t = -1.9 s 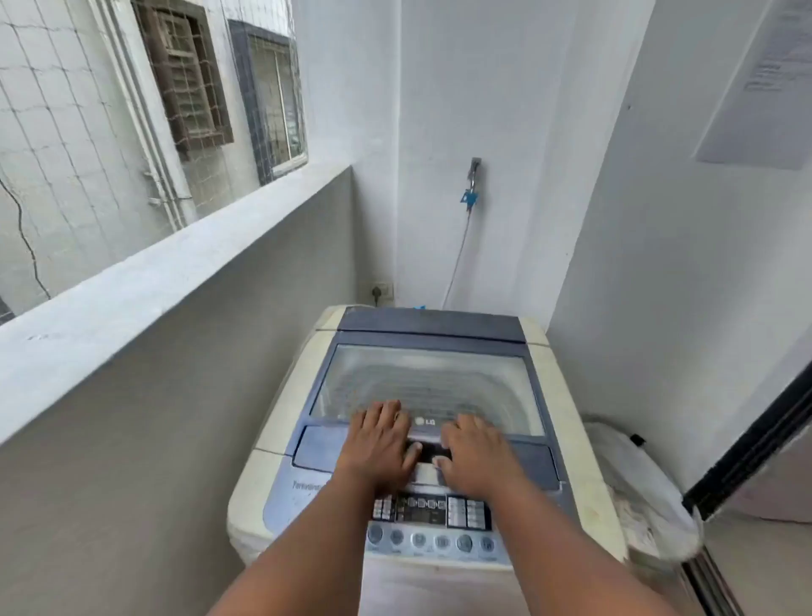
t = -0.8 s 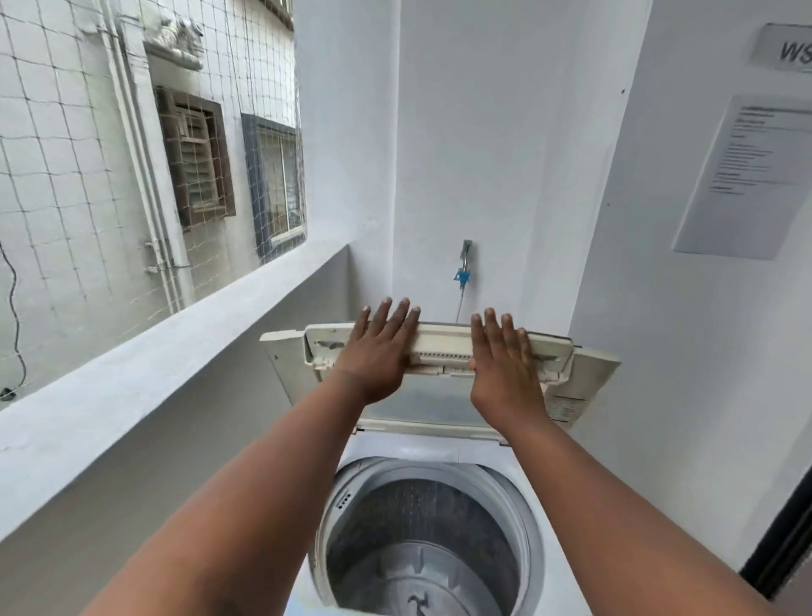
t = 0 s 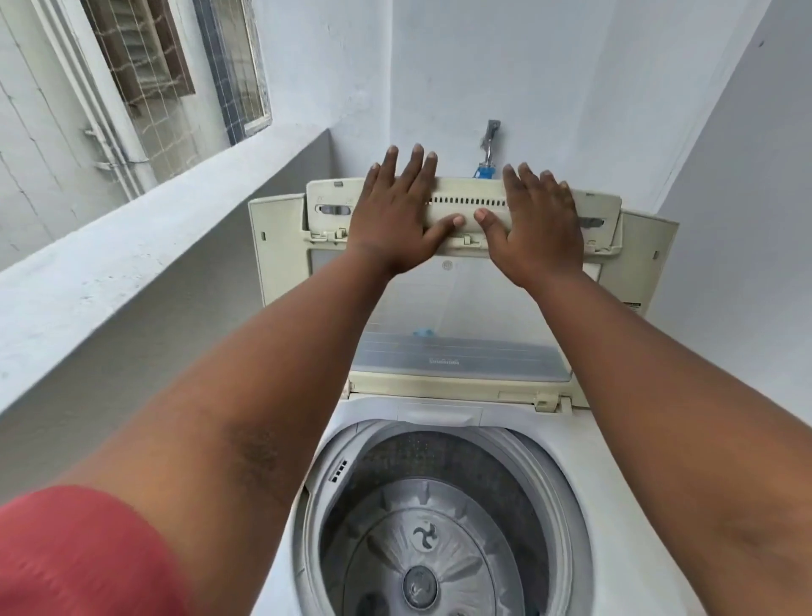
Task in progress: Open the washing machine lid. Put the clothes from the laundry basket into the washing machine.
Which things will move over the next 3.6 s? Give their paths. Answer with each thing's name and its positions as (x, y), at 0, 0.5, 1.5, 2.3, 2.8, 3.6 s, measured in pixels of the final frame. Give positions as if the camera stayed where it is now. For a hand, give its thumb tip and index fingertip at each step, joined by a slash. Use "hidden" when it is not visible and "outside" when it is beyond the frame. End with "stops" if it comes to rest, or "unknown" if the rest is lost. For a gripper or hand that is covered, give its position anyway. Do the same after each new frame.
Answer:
washing machine lid: (457, 295) (454, 296) (438, 294) stops
white garment: (668, 568) (668, 568) (668, 568) (668, 568) (668, 568) (643, 535)
left hand: (457, 216)/(428, 153) (458, 224)/(427, 153) outside/(507, 493) outside (794, 532)/(761, 464) (649, 560)/(625, 521)
right hand: (483, 210)/(513, 168) (485, 217)/(522, 162) (548, 588)/(580, 510) outside outside (673, 564)/(665, 546)

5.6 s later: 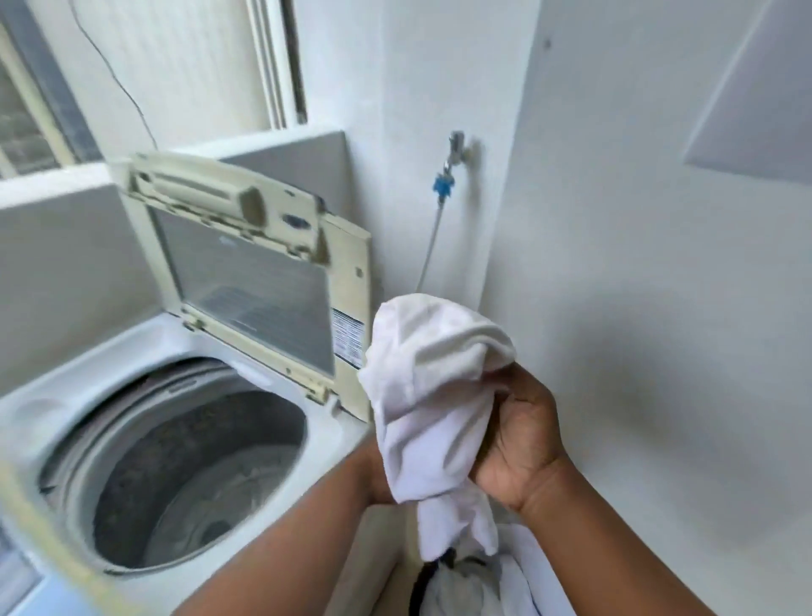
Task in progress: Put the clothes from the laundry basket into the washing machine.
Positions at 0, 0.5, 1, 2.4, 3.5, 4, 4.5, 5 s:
white garment: hidden hidden (186, 438) hidden hidden hidden hidden (218, 524)
white garment: hidden hidden hidden outside outside outside outside (482, 493)

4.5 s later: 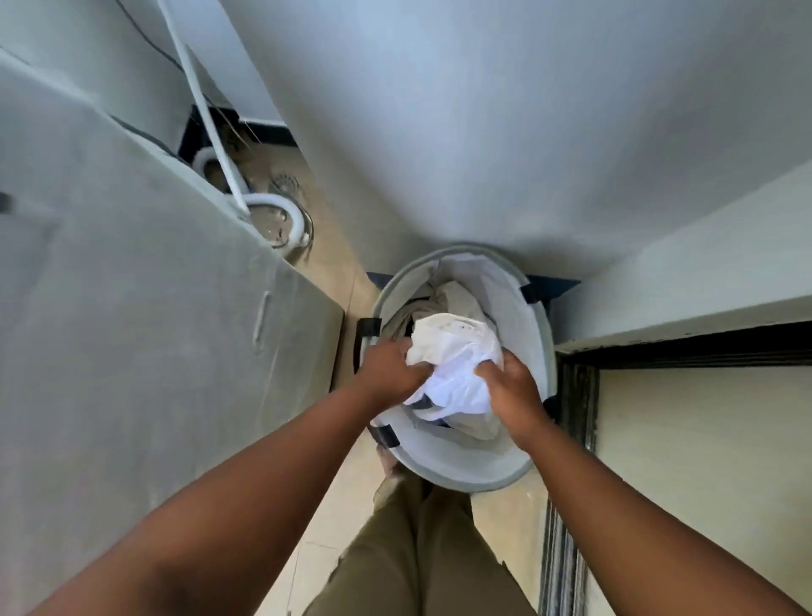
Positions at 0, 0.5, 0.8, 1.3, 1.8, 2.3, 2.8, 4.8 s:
white garment: (454, 365) hidden hidden hidden outside outside hidden hidden
long white garment: (462, 302) (462, 302) (462, 302) (462, 302) (462, 302) (462, 302) (462, 302) (479, 339)

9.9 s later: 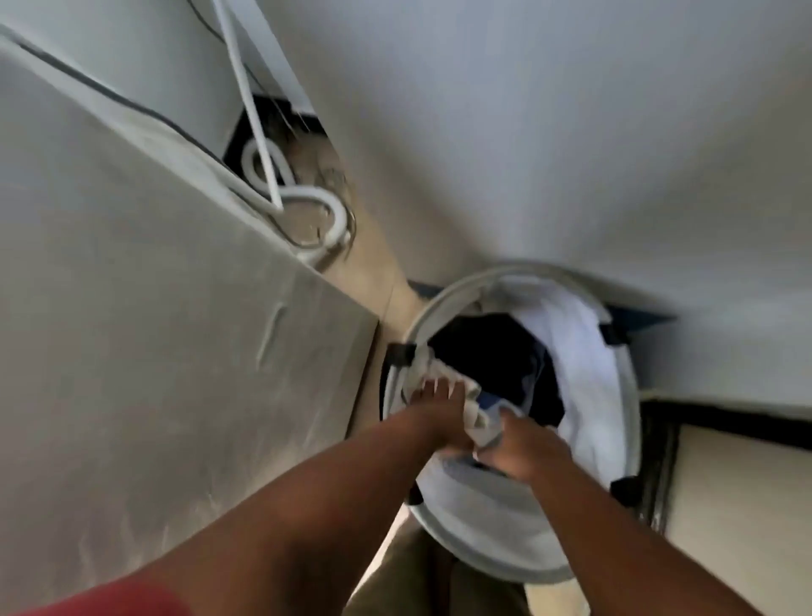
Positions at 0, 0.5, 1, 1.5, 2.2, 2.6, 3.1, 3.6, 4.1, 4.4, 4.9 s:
cream garment: (444, 385) (438, 408) (456, 465) hidden outside outside stops
blue and grey clothes bundle: (492, 409) (492, 409) (492, 409) (492, 409) (492, 409) (492, 409) (492, 409) (492, 409) (492, 409) (492, 409) (477, 416)
left hand: (475, 444)/(458, 372) (433, 407)/(443, 375) (414, 508)/(440, 448) unknown
right hand: (470, 451)/(497, 405) (472, 407)/(464, 392) (465, 481)/(472, 391) unknown

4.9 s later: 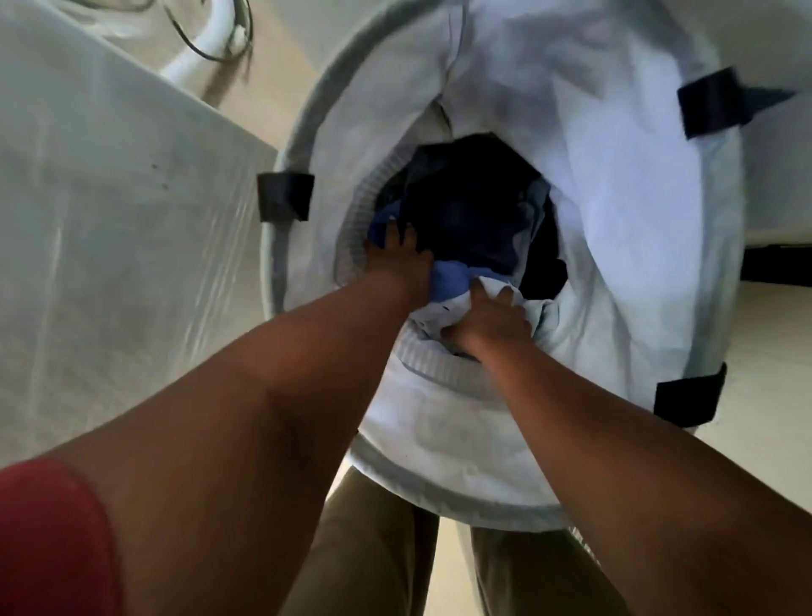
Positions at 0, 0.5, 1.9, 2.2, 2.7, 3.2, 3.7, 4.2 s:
blue and grey clothes bundle: (450, 295) (468, 307) hidden outside outside outside outside hidden
left hand: (421, 287)/(426, 246) (424, 293)/(432, 292) unknown
right hand: (440, 323)/(476, 278) (494, 352)/(510, 334) unknown

